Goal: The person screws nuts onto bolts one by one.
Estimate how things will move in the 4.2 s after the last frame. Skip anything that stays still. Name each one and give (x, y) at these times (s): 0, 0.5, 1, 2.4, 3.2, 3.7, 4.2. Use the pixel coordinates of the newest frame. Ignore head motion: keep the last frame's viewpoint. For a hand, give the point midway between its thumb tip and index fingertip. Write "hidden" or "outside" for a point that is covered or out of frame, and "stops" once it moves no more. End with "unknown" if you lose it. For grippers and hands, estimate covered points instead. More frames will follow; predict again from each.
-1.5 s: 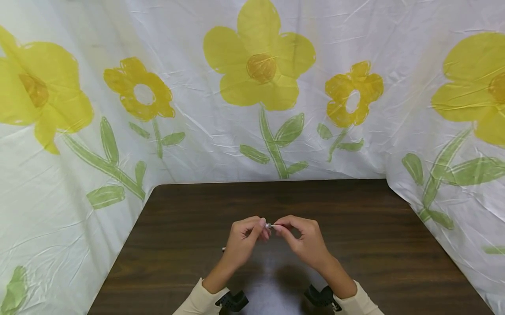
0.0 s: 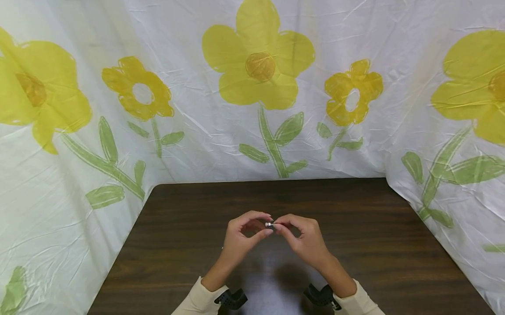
silver bolt with nut: (270, 225) (271, 224) (269, 224) (269, 232) (270, 249) (270, 255) (271, 255)
left hand: (266, 225) (266, 229) (261, 218) (266, 233) (266, 250) (267, 257) (268, 257)
right hand: (272, 228) (271, 229) (272, 227) (269, 235) (271, 250) (271, 256) (271, 257)

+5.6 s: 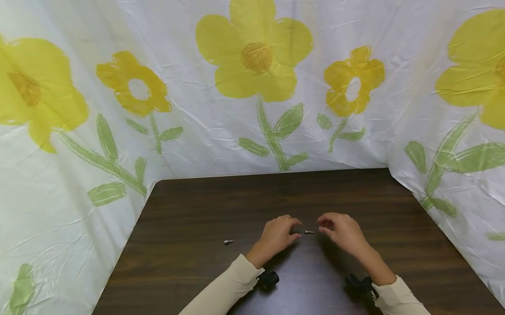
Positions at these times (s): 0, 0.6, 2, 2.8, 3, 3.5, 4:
silver bolt: (309, 232) (309, 232) (308, 234) (306, 231) (304, 227) (291, 221) (283, 218)
small silver nut: (320, 228) (320, 228) hidden hidden (315, 225) (305, 222) (294, 218)
left hand: (299, 231) (302, 232) (303, 236) (303, 231) (300, 227) (287, 221) (278, 219)
right hand: (316, 228) (319, 228) (318, 232) (316, 230) (313, 227) (304, 224) (294, 221)

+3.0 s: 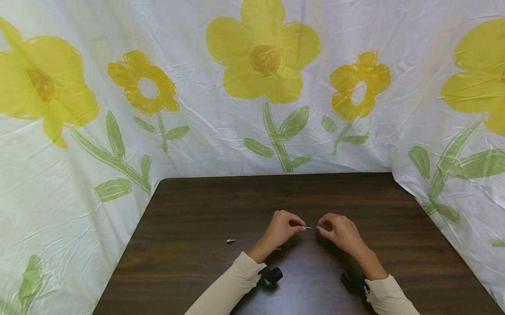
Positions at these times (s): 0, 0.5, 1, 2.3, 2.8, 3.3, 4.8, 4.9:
silver bolt: (307, 227) (295, 221) (287, 218) (280, 214) stops
small silver nut: (318, 227) (309, 222) (298, 218) (286, 214) stops
left hand: (303, 228) (291, 221) (282, 219) (273, 216) stops
right hand: (316, 229) (307, 224) (298, 222) (284, 217) stops

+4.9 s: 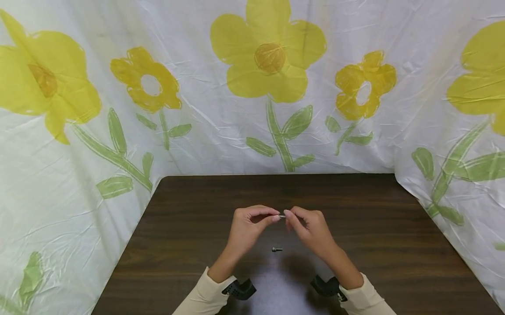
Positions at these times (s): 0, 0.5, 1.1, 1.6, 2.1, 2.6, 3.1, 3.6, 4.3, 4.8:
right hand: (284, 220) (292, 210) (282, 214) (282, 216) (287, 215) (282, 216) (282, 219) (283, 213) (281, 219) (280, 218)

